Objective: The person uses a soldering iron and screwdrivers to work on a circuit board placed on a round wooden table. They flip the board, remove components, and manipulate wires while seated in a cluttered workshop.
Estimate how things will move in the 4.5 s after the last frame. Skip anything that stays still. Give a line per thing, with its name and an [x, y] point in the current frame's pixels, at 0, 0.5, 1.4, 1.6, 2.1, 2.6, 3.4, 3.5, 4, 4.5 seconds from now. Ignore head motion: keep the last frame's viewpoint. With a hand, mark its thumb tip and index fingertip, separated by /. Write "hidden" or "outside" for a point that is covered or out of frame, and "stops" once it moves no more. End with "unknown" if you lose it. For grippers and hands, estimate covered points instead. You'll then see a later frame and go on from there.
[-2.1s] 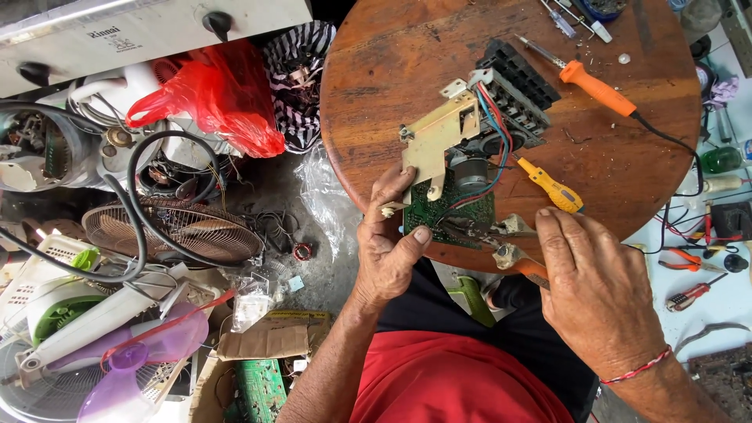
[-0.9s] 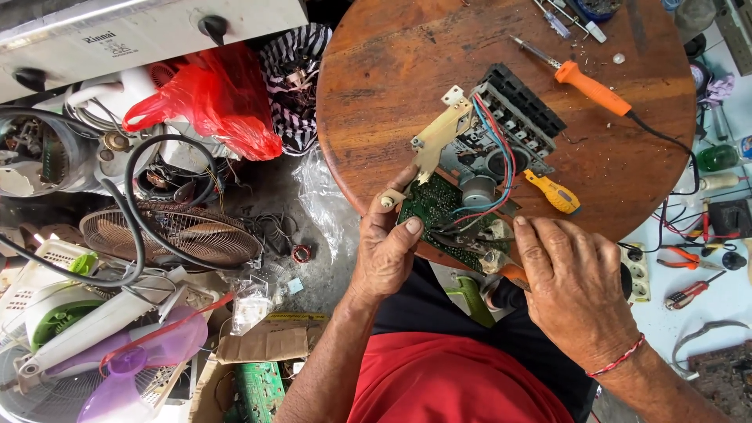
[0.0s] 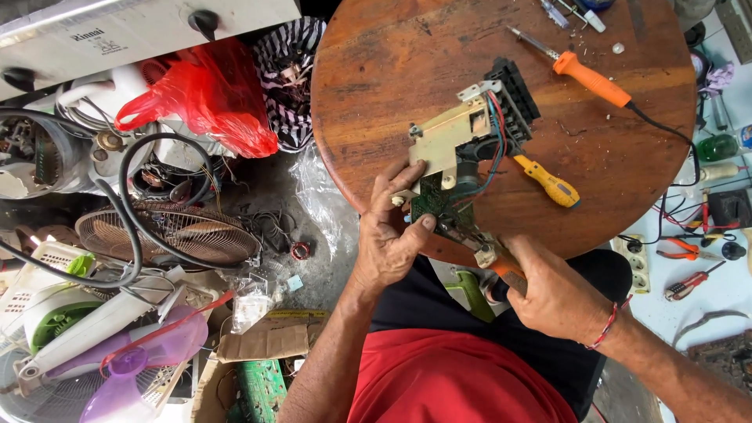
cassette mechanism with green circuit board: [468, 150] [470, 152] [455, 140] [457, 138] [470, 144] [460, 149] [417, 146] [402, 143] [425, 173] [423, 197]
large pliers with worn orange handles: [491, 254] [516, 233] [556, 309] [539, 287] [497, 250] [482, 261] [533, 242] [519, 246] [499, 209] [544, 226]
left hand: [435, 224]/[419, 169] [427, 216]/[420, 170] [417, 213]/[407, 163] [419, 208]/[407, 160] [424, 219]/[415, 165] [425, 221]/[413, 173] [374, 204]/[366, 151] [356, 186]/[353, 139] [380, 213]/[387, 167] [382, 224]/[380, 194]
right hand: [509, 284]/[495, 245] [538, 258]/[534, 209] [582, 345]/[548, 280] [570, 325]/[550, 256] [526, 293]/[518, 223] [497, 295]/[493, 249] [548, 280]/[549, 221] [534, 276]/[539, 225] [464, 216]/[485, 189] [470, 208]/[476, 205]

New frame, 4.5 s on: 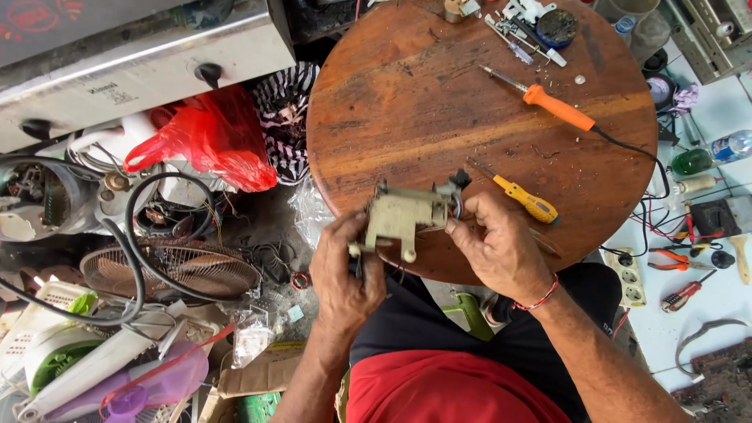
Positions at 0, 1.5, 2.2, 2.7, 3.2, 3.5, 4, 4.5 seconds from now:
cassette mechanism with green circuit board: [409, 215] [399, 178] [398, 176] [394, 177] [387, 176] [384, 175] [379, 179] [374, 174]
large pliers with worn orange handles: [531, 237] [531, 237] [531, 237] [492, 230] [480, 245] [491, 226] [489, 236] [469, 238]
left hand: [371, 241]/[367, 214] [373, 145]/[363, 124] [407, 205]/[412, 196] [403, 202]/[403, 192] [394, 202]/[394, 194] [402, 205]/[398, 199] [357, 190]/[363, 189] [419, 232]/[407, 175]
right hand: [454, 223]/[460, 220] [423, 208]/[424, 198] [479, 211]/[477, 195] [490, 256]/[505, 213] [487, 281]/[485, 270] [489, 257]/[506, 217] [483, 267]/[485, 254] [462, 270]/[464, 247]

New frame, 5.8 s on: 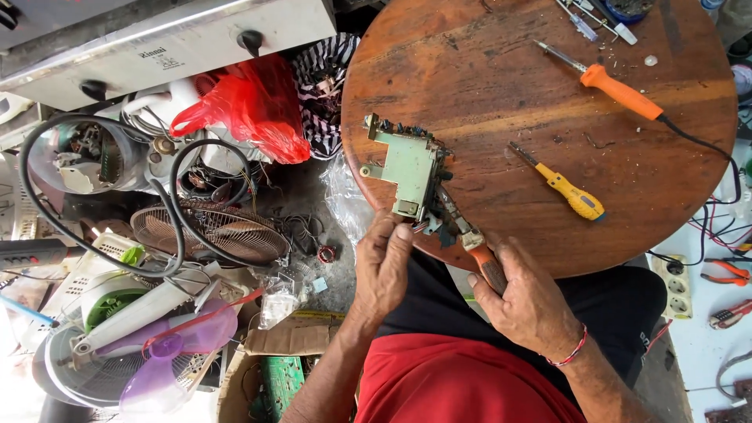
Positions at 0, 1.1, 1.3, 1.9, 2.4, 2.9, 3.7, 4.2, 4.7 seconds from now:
cassette mechanism with green circuit board: [409, 174] [423, 168] [433, 169] [443, 179] [465, 178] [471, 186] [442, 182] [431, 149] [415, 134]
large pliers with worn orange handles: [474, 242] [541, 265] [559, 247] [581, 234] [593, 240] [585, 247] [547, 243] [532, 226] [514, 204]
left hand: [409, 229]/[404, 249] [447, 226]/[432, 194] [453, 226]/[441, 201] [474, 220]/[440, 225] [494, 230]/[469, 210] [504, 235]/[486, 223] [515, 224]/[486, 217] [461, 153]/[470, 188] [422, 147]/[440, 176]
right hand: [471, 278]/[474, 231] [565, 296]/[567, 227] [611, 257]/[596, 205] [643, 234]/[629, 198] [639, 250]/[633, 217] [584, 273]/[653, 215] [559, 277]/[574, 255] [532, 260]/[564, 212] [521, 210]/[539, 176]

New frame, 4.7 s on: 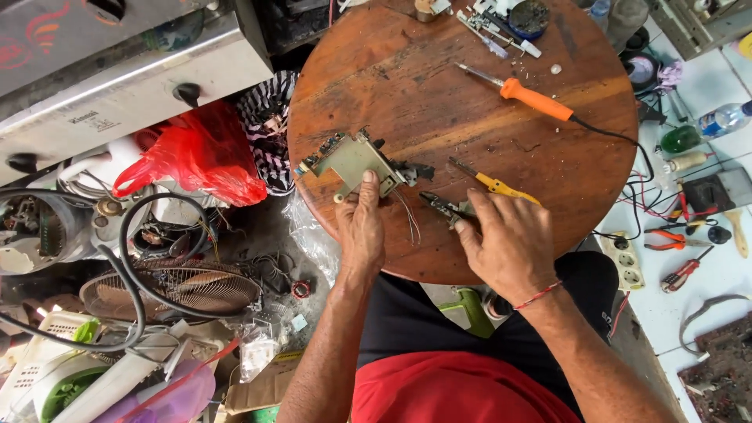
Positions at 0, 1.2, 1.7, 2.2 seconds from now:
cassette mechanism with green circuit board: [356, 166] [348, 178] stops
left hand: [364, 177]/[387, 200] [357, 192]/[321, 189] [361, 194]/[337, 190] [358, 186]/[375, 197]

